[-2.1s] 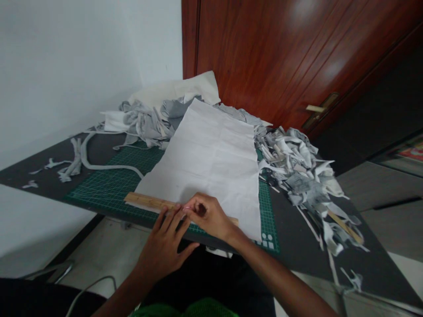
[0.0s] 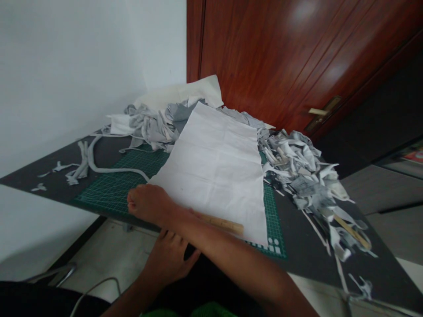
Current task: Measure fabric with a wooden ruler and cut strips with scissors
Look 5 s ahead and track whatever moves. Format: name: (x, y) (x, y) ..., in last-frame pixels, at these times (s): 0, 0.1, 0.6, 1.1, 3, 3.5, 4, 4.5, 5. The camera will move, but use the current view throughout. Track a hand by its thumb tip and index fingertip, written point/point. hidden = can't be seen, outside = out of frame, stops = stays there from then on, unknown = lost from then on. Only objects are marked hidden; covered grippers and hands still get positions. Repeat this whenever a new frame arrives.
wooden ruler: (188, 215) (189, 214) (188, 215) (191, 229) (203, 173) (214, 193) (233, 216) stops
pink tailor's chalk: (130, 204) (130, 204) (175, 185) hidden (297, 206) stops
large black scissors: hidden hidden hidden (282, 185) (285, 182) (354, 244) (361, 277) (339, 271) (324, 263)
left hand: (196, 244)/(194, 229) (195, 244)/(194, 228) (198, 241)/(198, 218) (203, 230)/(205, 225) (210, 178)/(211, 175) (224, 198)/(227, 195) (238, 221)/(246, 218) (263, 242)/(262, 246) (261, 243)/(265, 242)
right hand: (127, 205)/(134, 206) (127, 205)/(133, 206) (172, 186)/(172, 188) (286, 201)/(285, 203) (293, 187)/(280, 180) (365, 262)/(378, 261) (404, 308)/(382, 300) (378, 292)/(360, 287) (361, 279)/(347, 286)

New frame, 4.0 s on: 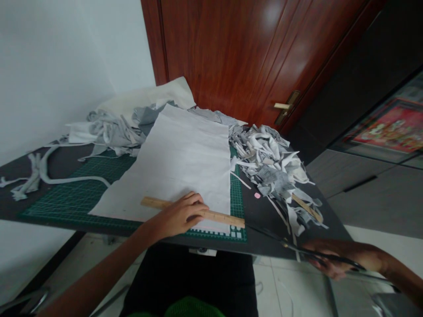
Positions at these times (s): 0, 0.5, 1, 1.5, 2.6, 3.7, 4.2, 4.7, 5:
large black scissors: (297, 248) (282, 247) (271, 242) hidden (256, 238) stops
left hand: (201, 216)/(209, 213) (225, 233)/(225, 237) (222, 234)/(226, 232) (223, 239)/(227, 235) (224, 238)/(227, 234) (219, 237)/(227, 233) stops
right hand: (325, 268)/(319, 266) (309, 259)/(305, 259) (296, 251)/(294, 259) unknown

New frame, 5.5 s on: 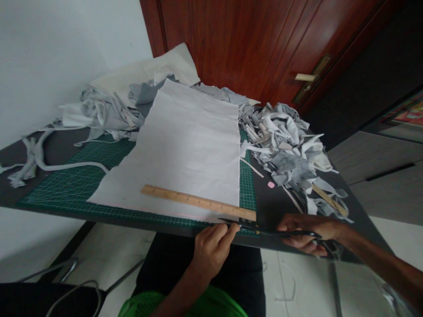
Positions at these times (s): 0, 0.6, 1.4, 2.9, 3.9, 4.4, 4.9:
large black scissors: (267, 232) (260, 230) (255, 226) stops
left hand: (229, 230)/(238, 226) (233, 230)/(242, 228) (235, 227)/(244, 227) (236, 230)/(246, 230) (237, 231)/(245, 230) (237, 231)/(245, 231) (239, 233)/(245, 235)
right hand: (293, 247)/(296, 244) (287, 246)/(290, 242) (280, 239)/(278, 242) (276, 242)/(280, 238) (276, 238)/(281, 232) (278, 242)/(280, 236) (275, 239)/(279, 234)

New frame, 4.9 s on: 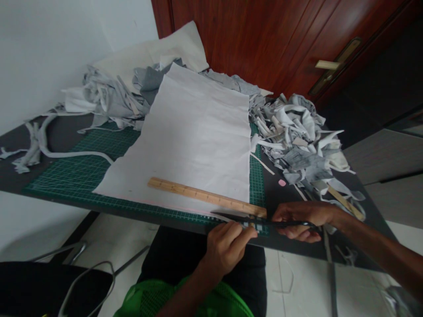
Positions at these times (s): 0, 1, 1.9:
large black scissors: (264, 223) (262, 228) (250, 221)
left hand: (248, 231)/(254, 233) (250, 238)/(257, 246) (255, 239)/(263, 245)
right hand: (288, 241)/(291, 234) (296, 241)/(291, 243) (275, 230)/(277, 235)

